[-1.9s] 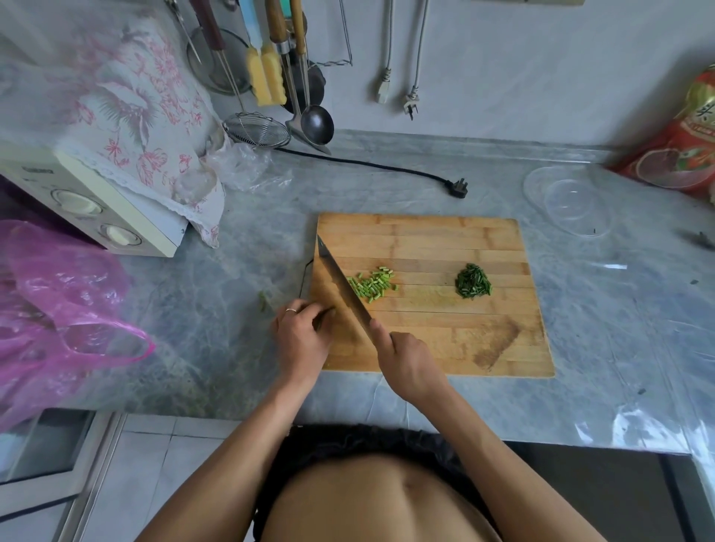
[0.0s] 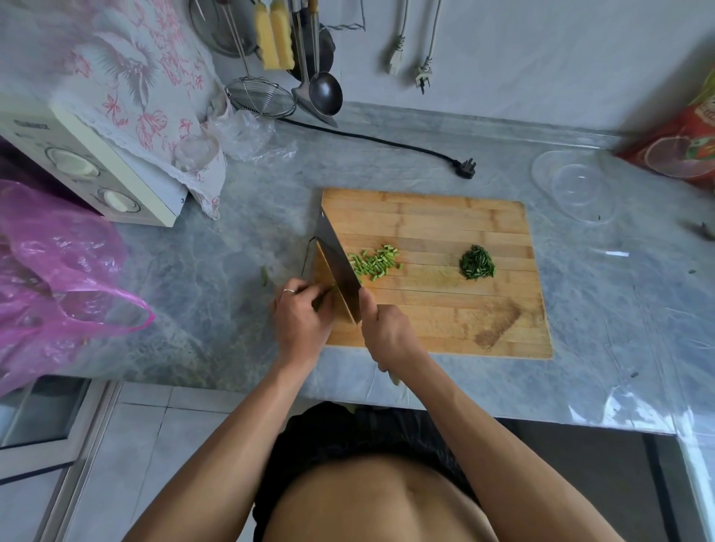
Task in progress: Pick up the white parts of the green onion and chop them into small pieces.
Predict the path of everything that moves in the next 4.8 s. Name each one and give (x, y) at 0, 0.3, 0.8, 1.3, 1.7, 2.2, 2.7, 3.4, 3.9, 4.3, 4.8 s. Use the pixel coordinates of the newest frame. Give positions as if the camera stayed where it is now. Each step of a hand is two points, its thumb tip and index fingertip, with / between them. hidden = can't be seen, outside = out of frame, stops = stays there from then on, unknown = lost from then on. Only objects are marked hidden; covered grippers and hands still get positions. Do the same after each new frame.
kitchen cleaver with blue handle: (345, 277) (350, 273) (352, 287) (346, 302) (342, 301) (337, 287) (343, 278) (350, 295) (339, 299) (327, 289) (327, 291)
left hand: (333, 292)/(333, 293) (332, 294)/(332, 291) (324, 289)/(326, 288) (329, 297)/(330, 291) (329, 295)/(333, 292) (329, 298)/(335, 291) (330, 298)/(335, 294) (317, 296)/(320, 291) (327, 298)/(329, 295) stops
right hand: (370, 280)/(362, 316) (367, 292)/(383, 335) (372, 315)/(396, 351) (374, 316)/(405, 320) (389, 333)/(373, 316) (395, 312)/(375, 292) (366, 290)/(371, 319) (373, 320)/(390, 359) (412, 326)/(406, 282) (341, 324)/(366, 329) (376, 311)/(396, 288)

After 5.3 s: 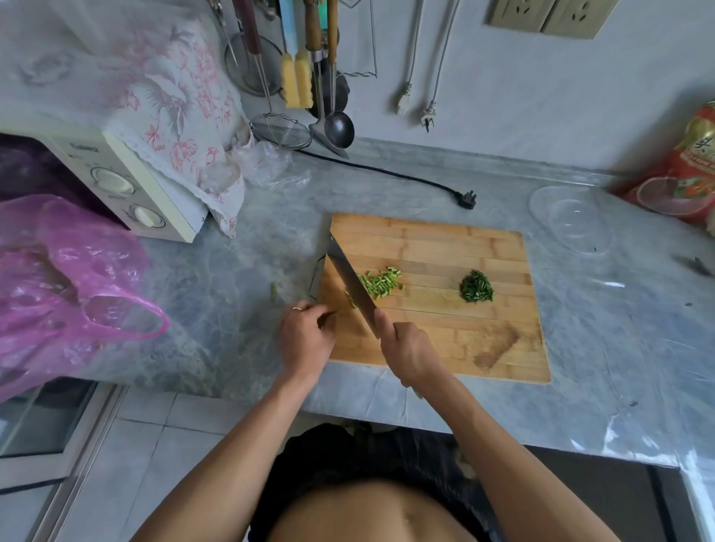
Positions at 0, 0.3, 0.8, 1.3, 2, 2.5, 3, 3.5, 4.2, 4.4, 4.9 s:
kitchen cleaver with blue handle: (357, 289) (358, 302) (339, 312) (356, 304) (369, 304) (375, 307) (363, 305) (368, 305) (355, 310) (358, 309) (346, 314)
bunch of green onion stalks: (327, 315) (330, 319) (322, 321) (330, 317) (334, 314) (330, 316) (323, 323) (330, 307) (315, 328) (315, 327) (334, 317)
left hand: (334, 318)/(335, 313) (323, 308)/(324, 301) (329, 319)/(331, 319) (324, 321)/(327, 316) (338, 335)/(338, 326) (317, 325)/(320, 323) (300, 305)/(306, 298) (328, 304)/(328, 304) (258, 297)/(264, 296) (316, 328)/(316, 319) (331, 327)/(336, 319)
right hand: (374, 307)/(387, 351) (378, 322)/(388, 362) (362, 337)/(376, 373) (377, 326)/(389, 362) (390, 327)/(405, 369) (399, 334)/(402, 372) (385, 330)/(399, 367) (393, 331)/(398, 371) (378, 337)/(395, 376) (383, 334)/(395, 372) (372, 338)/(385, 374)

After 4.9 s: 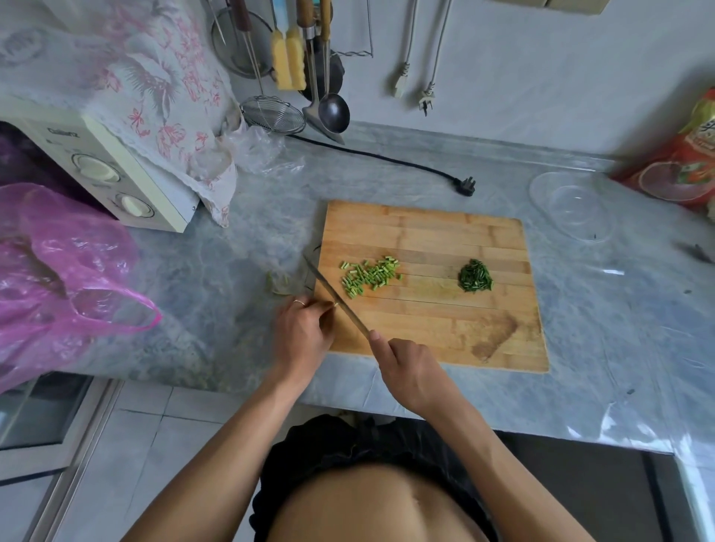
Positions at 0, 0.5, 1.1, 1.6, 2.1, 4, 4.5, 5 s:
kitchen cleaver with blue handle: (343, 305) (345, 303) (344, 289) (342, 296) (339, 295) (335, 303) (336, 290) (339, 294)
right hand: (370, 329)/(383, 364) (394, 350)/(386, 323) (363, 298)/(385, 298) (369, 311)/(384, 320) (392, 329)/(378, 302) (373, 320)/(353, 320) (377, 302)/(382, 268) (370, 300)/(398, 306)

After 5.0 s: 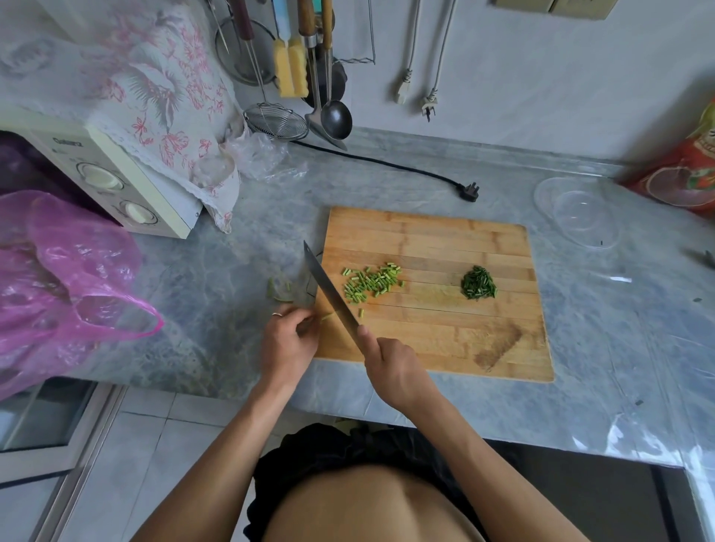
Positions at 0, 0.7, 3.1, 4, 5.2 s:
kitchen cleaver with blue handle: (338, 303) (329, 295) (423, 275) (395, 266) (404, 263)
pile of chopped pale green onion pieces: (372, 280) (372, 280) (390, 282) (363, 263) (363, 259)
left hand: (316, 321)/(319, 317) (328, 313)/(331, 321) (405, 288)/(399, 262) (369, 268)/(362, 251) (352, 257)/(341, 242)
right hand: (370, 309)/(397, 315) (381, 316)/(382, 282) (436, 292)/(432, 330) (412, 282)/(410, 324) (422, 278)/(412, 323)

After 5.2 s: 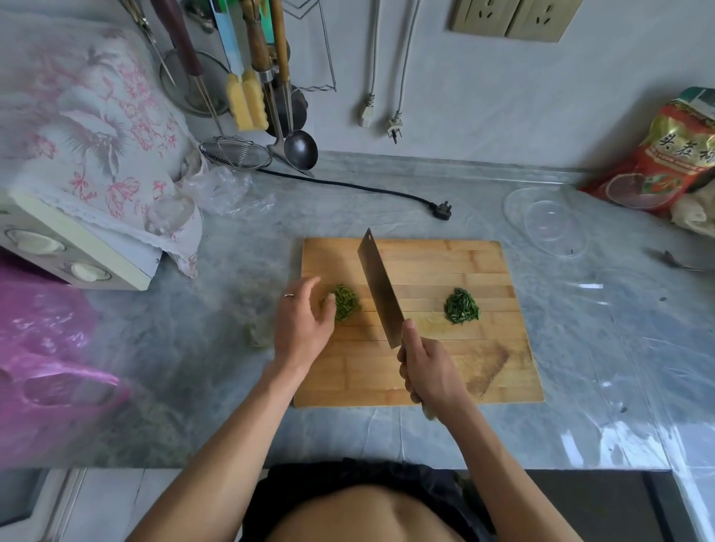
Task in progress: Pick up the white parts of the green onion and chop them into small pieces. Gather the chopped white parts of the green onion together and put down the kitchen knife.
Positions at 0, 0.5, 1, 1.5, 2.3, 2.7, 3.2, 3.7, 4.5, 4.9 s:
kitchen cleaver with blue handle: (387, 302) (403, 303) (354, 323) (352, 315) (392, 304) (386, 298) (415, 298) (441, 320) (562, 324) (549, 318)
pile of chopped pale green onion pieces: (344, 302) (354, 298) (363, 294) (363, 294) (371, 298) (364, 299) (357, 301) stops
left hand: (331, 295)/(318, 279) (369, 293)/(372, 286) (293, 286)/(303, 279) (305, 293)/(310, 286) (369, 298)/(353, 281) (369, 283)/(359, 274) (343, 284)/(357, 280) (410, 313)/(422, 321) (512, 362)/(528, 367) (481, 364)/(492, 366)
right hand: (407, 317)/(401, 363) (427, 321)/(417, 364) (387, 330)/(390, 375) (381, 322)/(385, 368) (403, 327)/(415, 354) (404, 321)/(412, 355) (437, 318)/(429, 358) (472, 334)/(465, 375) (571, 356)/(583, 377) (554, 356)/(555, 358)

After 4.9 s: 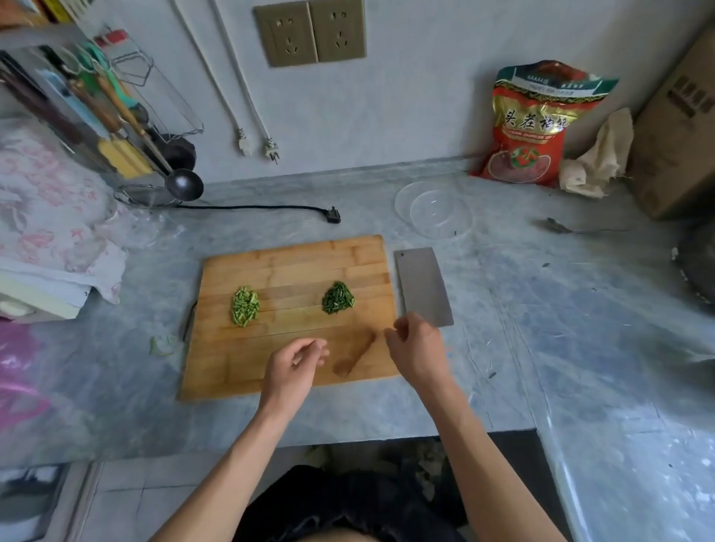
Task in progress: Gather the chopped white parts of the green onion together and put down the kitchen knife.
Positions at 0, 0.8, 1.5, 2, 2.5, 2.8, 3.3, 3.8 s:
green onion skin scraps: (163, 345) (156, 350) hidden hidden hidden hidden (95, 385) hidden
left hand: (317, 344)/(326, 345) (147, 361)/(158, 349) (125, 366)/(131, 358) (112, 365)/(112, 357) (110, 382)/(109, 373) (105, 365)/(99, 360) (96, 379)/(89, 374) (166, 390)/(158, 384)
right hand: (392, 329)/(397, 331) (207, 366)/(214, 369) (152, 354)/(151, 342) (159, 350)/(153, 339) (154, 347)/(150, 339) (139, 321)/(142, 324) (150, 324)/(149, 325) (237, 402)/(234, 402)

